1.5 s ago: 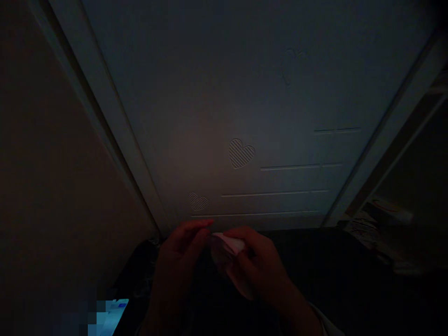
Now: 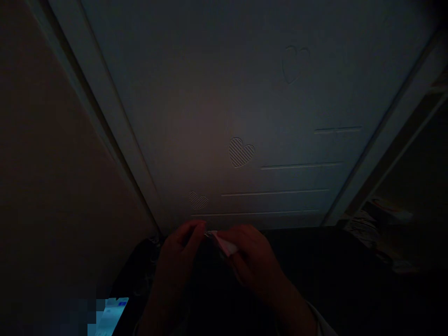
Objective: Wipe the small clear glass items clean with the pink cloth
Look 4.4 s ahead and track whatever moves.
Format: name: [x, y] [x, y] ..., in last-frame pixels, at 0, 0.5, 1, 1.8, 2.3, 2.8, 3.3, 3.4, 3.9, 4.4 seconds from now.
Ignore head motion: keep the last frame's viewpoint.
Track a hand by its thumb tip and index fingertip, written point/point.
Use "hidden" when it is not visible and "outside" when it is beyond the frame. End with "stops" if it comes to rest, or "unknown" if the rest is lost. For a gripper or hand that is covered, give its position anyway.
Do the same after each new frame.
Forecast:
pink and white cloth: [227, 249] [228, 250] [229, 257] [233, 281] [233, 280] [230, 263] [231, 260] [230, 259] [230, 266] [232, 285]
small clear stemmed glass: [211, 236] [211, 237] [212, 239] [218, 244] [218, 242] [215, 240] [214, 241] [215, 241] [215, 242] [217, 246]
left hand: [205, 224]/[209, 230] [204, 225]/[207, 226] [203, 229]/[205, 226] [204, 240]/[210, 230] [207, 240]/[212, 228] [203, 228]/[207, 227] [207, 228]/[206, 232] [207, 230]/[207, 232] [207, 233]/[206, 231] [207, 246]/[202, 245]
right hand: [234, 247]/[214, 238] [233, 246]/[214, 239] [230, 247]/[214, 240] [221, 251]/[222, 248] [222, 248]/[227, 246] [226, 246]/[219, 244] [227, 248]/[216, 242] [227, 248]/[216, 244] [224, 249]/[218, 247] [224, 256]/[223, 250]

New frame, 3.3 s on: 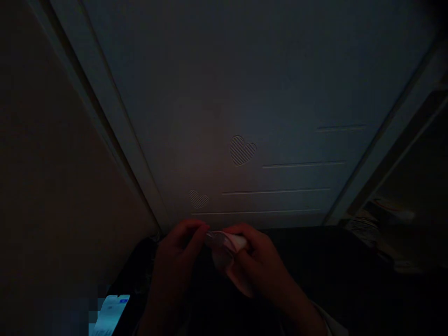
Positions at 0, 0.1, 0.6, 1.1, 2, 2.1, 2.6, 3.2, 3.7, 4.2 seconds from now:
pink and white cloth: [232, 258] [231, 257] [231, 263] [233, 283] [229, 261] [229, 261] [229, 270] [234, 286] [229, 264] [229, 263]
left hand: [207, 225]/[207, 229] [208, 227]/[207, 229] [207, 230]/[207, 228] [207, 243]/[203, 242] [206, 225]/[206, 228] [207, 225]/[206, 228] [208, 231]/[206, 228] [208, 244]/[204, 239] [205, 225]/[207, 230] [207, 225]/[207, 231]
right hand: [228, 245]/[217, 240] [228, 246]/[217, 241] [225, 247]/[219, 244] [225, 253]/[224, 248] [227, 250]/[214, 243] [228, 251]/[214, 243] [223, 250]/[219, 243] [228, 252]/[225, 247] [224, 246]/[219, 238] [228, 250]/[214, 236]

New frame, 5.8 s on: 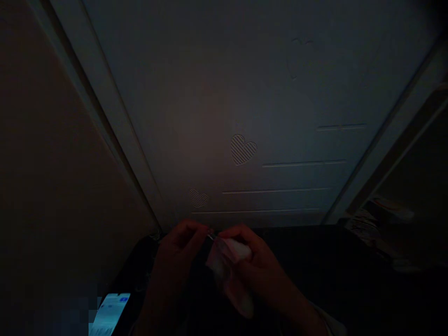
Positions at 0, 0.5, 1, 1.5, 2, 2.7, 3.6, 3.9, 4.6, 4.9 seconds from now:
pink and white cloth: [231, 268] [234, 271] [238, 280] [236, 272] [233, 266] [237, 274] [241, 281] [240, 281] [237, 273] [236, 272]
left hand: [209, 227]/[210, 235] [210, 227]/[210, 230] [209, 237]/[204, 239] [204, 228]/[210, 232] [211, 227]/[209, 235] [210, 232]/[209, 223] [209, 241]/[209, 240] [208, 244]/[209, 251] [205, 230]/[207, 224] [208, 227]/[210, 226]
right hand: [223, 259]/[217, 244] [225, 262]/[221, 244] [225, 254]/[224, 240] [223, 249]/[225, 239] [229, 260]/[219, 244] [223, 252]/[223, 239] [227, 250]/[226, 239] [229, 253]/[228, 242] [229, 247]/[227, 236] [224, 247]/[224, 236]

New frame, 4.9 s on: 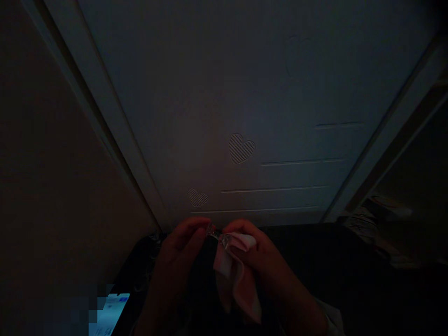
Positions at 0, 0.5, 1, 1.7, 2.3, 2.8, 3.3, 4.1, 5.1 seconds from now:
pink and white cloth: [236, 273] [234, 269] [236, 271] [234, 265] [235, 259] stops
right hand: [223, 246]/[223, 235] [221, 246]/[222, 236] [219, 249]/[221, 237] [221, 246]/[222, 240] [225, 245]/[226, 243] [225, 242]/[230, 246] [228, 239]/[234, 240] [234, 237]/[228, 230] [227, 239]/[230, 240]

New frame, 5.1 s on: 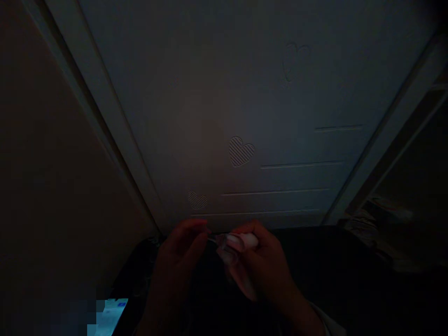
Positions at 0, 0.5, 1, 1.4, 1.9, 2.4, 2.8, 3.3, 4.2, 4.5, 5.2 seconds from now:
pink and white cloth: [237, 259] [236, 251] [237, 255] [235, 257] [234, 257] [235, 253] [235, 256] [242, 275] [234, 254] [235, 261] [238, 253]
right hand: [227, 241]/[231, 242] [233, 246]/[222, 246] [238, 244]/[223, 239] [239, 245]/[223, 236] [237, 241]/[226, 237] [231, 244]/[223, 240] [234, 249]/[219, 240] [226, 243]/[231, 246] [231, 243]/[223, 240] [231, 248]/[218, 237] [224, 241]/[237, 238]

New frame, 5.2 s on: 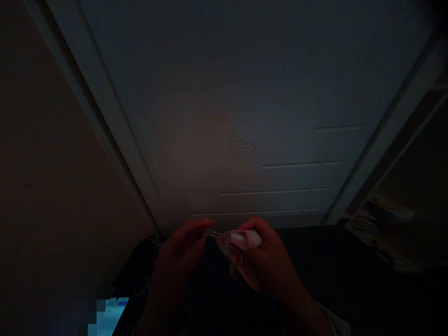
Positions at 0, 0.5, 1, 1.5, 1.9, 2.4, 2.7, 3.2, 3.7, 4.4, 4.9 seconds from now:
pink and white cloth: [239, 252] [236, 254] [240, 267] [241, 253] [239, 250] [236, 250] [237, 255] [252, 281] [244, 251] [235, 252] [250, 276]
small clear stemmed glass: [218, 236] [217, 233] [220, 238] [220, 234] [218, 235] [218, 234] [220, 238] [226, 242] [220, 236] [218, 236] [220, 241]
left hand: [207, 235]/[210, 225] [208, 233]/[212, 223] [206, 238]/[214, 229] [198, 226]/[202, 216] [209, 227]/[210, 224] [212, 229]/[213, 222] [212, 231]/[216, 222] [212, 241]/[220, 240] [206, 228]/[208, 219] [212, 231]/[213, 225] [208, 240]/[214, 228]
right hand: [225, 239]/[238, 237] [231, 242]/[221, 233] [227, 243]/[226, 249] [231, 238]/[234, 238] [228, 239]/[231, 236] [232, 244]/[219, 235] [233, 245]/[219, 237] [225, 248]/[241, 253] [230, 243]/[243, 236] [236, 253]/[217, 240] [225, 246]/[233, 248]

